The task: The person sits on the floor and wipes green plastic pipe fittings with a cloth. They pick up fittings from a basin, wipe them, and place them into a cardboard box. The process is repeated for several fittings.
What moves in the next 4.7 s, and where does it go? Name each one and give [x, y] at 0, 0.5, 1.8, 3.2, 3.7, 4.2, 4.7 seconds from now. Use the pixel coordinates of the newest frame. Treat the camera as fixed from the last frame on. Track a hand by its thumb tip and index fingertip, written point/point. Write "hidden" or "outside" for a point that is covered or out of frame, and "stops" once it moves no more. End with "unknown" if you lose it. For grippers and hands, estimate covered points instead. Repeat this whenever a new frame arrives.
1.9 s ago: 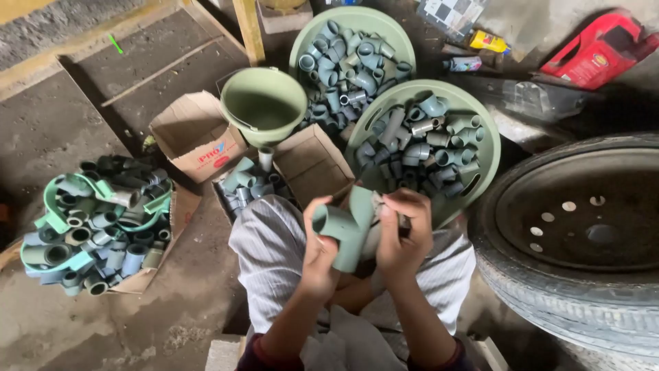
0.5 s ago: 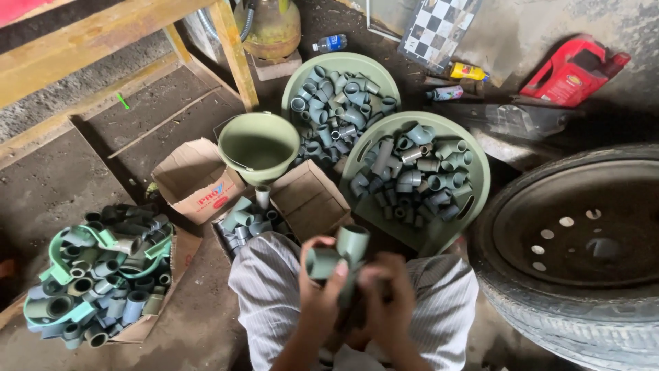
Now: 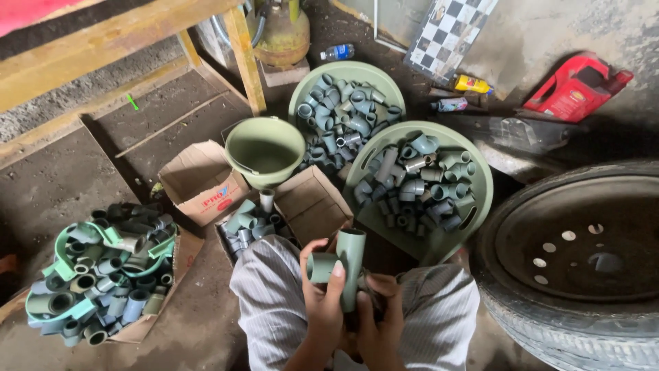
green plastic tee fitting: [344, 268] [352, 297] [345, 300] [317, 310] [321, 359] outside outside
grey-beige wiping cloth: [371, 297] [369, 339] [367, 370] [337, 360] outside outside outside
left hand: [338, 265]/[326, 246] [347, 297]/[341, 280] [337, 295]/[338, 293] [311, 315]/[304, 301] [314, 353]/[307, 337] outside outside
right hand: [366, 295]/[368, 285] [359, 331]/[361, 327] [359, 356]/[357, 358] [335, 353]/[333, 349] outside outside outside

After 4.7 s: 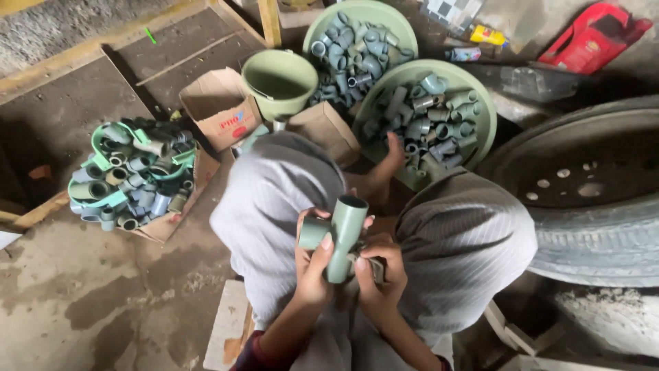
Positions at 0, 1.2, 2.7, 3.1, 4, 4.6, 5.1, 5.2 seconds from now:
green plastic tee fitting: [340, 235] [343, 205] [372, 72] [368, 66] [395, 84] [387, 83] [376, 85] [380, 83]
grey-beige wiping cloth: [369, 268] [371, 234] [386, 71] [387, 78] [427, 91] [425, 68] [398, 94] [401, 91]
left hand: [329, 240]/[328, 219] [337, 204]/[331, 187] [362, 67]/[364, 54] [359, 74]/[357, 54] [407, 115]/[386, 56] [408, 101]/[373, 54] [393, 102]/[368, 70] [398, 100]/[372, 67]
right hand: [363, 260]/[363, 258] [363, 224]/[366, 223] [385, 70]/[379, 75] [387, 77]/[382, 77] [419, 76]/[411, 81] [413, 73]/[411, 57] [404, 72]/[390, 73] [402, 62]/[392, 68]

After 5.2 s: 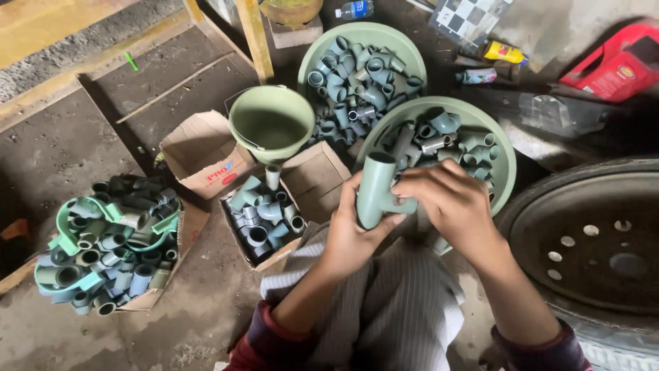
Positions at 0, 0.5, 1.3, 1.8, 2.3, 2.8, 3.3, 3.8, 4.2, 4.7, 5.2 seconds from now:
green plastic tee fitting: [379, 193] [366, 200] [351, 191] [354, 202] [354, 203] [355, 208] [345, 200] [284, 169] [259, 217] [275, 230] [283, 227]
grey-beige wiping cloth: [406, 222] [398, 216] [379, 208] [405, 194] [373, 215] [384, 224] [374, 221] [332, 186] [293, 215] [298, 213] [296, 207]
left hand: [402, 219]/[370, 170] [350, 191]/[346, 156] [350, 198]/[320, 167] [339, 194]/[331, 174] [329, 181]/[367, 183] [335, 194]/[368, 186] [320, 191]/[351, 176] [273, 167]/[265, 149] [268, 213]/[253, 217] [282, 236]/[279, 232] [290, 244]/[288, 233]
right hand: [408, 182]/[394, 190] [393, 187]/[385, 185] [375, 230]/[361, 221] [409, 179]/[408, 176] [374, 214]/[370, 220] [391, 209]/[386, 221] [381, 199]/[375, 205] [311, 158]/[302, 159] [270, 210]/[263, 206] [294, 225]/[286, 221] [297, 218]/[297, 224]

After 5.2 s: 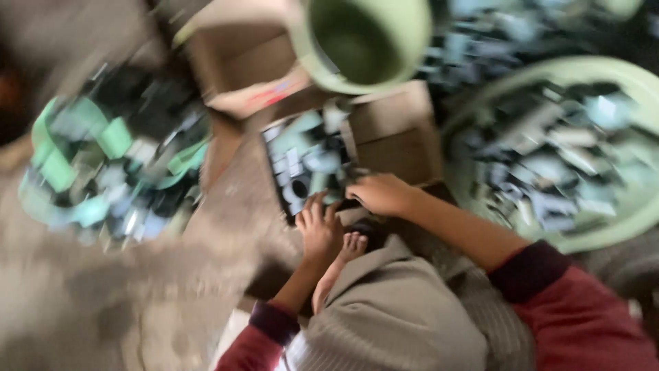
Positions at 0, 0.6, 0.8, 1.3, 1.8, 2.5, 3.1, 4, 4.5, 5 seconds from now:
grey-beige wiping cloth: [357, 177] [538, 190] [510, 183] outside outside outside outside outside outside outside
grey plastic tee fitting: [533, 126] [533, 126] [541, 126] [653, 163] outside [573, 370] [571, 349] outside [566, 341] [581, 369]
left hand: [336, 217]/[338, 204] [507, 139]/[496, 125] [523, 144]/[507, 125] [589, 203]/[610, 135] outside/[651, 370] [538, 363]/[547, 280] [530, 354]/[519, 256] outside [499, 295]/[527, 320] [506, 316]/[552, 313]
right hand: [355, 194]/[352, 198] [547, 155]/[541, 152] [522, 148]/[519, 145] outside outside outside outside outside outside outside

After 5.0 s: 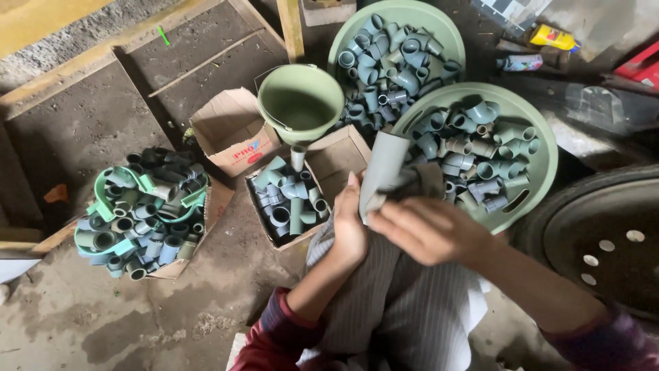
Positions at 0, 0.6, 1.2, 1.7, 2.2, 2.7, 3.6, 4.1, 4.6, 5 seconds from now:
grey-beige wiping cloth: [412, 185] [412, 157] [442, 149] [415, 143] [414, 152] [426, 145] [411, 196] [433, 216] [484, 154] [421, 181]
grey plastic tee fitting: [384, 173] [390, 130] [395, 159] [383, 173] [390, 173] [387, 170] [399, 167] [394, 169] [402, 197] [386, 202]
left hand: [357, 172]/[385, 169] [365, 127]/[396, 104] [401, 171]/[396, 140] [366, 157]/[384, 137] [358, 170]/[398, 146] [338, 153]/[385, 142] [358, 204]/[374, 140] [388, 210]/[348, 124] [416, 260]/[386, 151] [399, 245]/[389, 158]
right hand: [381, 220]/[374, 215] [411, 144]/[410, 134] [437, 144]/[436, 134] [427, 138]/[415, 127] [427, 147]/[426, 136] [429, 164]/[423, 156] [397, 204]/[402, 191] [438, 199]/[420, 202] [476, 170]/[473, 164] [417, 192]/[423, 165]

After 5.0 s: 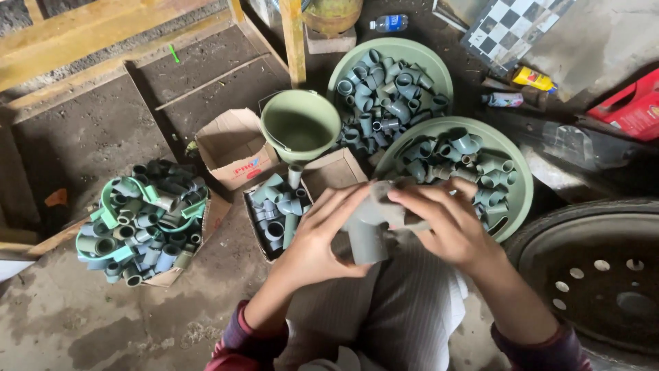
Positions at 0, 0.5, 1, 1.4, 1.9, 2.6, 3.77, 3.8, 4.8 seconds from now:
grey-beige wiping cloth: [399, 206] [412, 199] [432, 194] [395, 210] [390, 217] [372, 207] [348, 214] [347, 217] [387, 170]
grey plastic tee fitting: [369, 223] [373, 193] [376, 229] [363, 187] [364, 191] [333, 154] [332, 175] [332, 179] [348, 209]
left hand: [379, 260]/[372, 186] [383, 209]/[393, 169] [365, 238]/[397, 211] [331, 187]/[351, 160] [365, 212]/[353, 166] [317, 145]/[353, 137] [296, 195]/[313, 145] [294, 195]/[317, 147] [317, 194]/[348, 155]
right hand: [396, 215]/[401, 193] [416, 180]/[420, 179] [456, 172]/[451, 175] [386, 244]/[397, 230] [403, 187]/[390, 157] [368, 206]/[374, 179] [345, 232]/[344, 217] [342, 236]/[340, 219] [394, 199]/[384, 186]

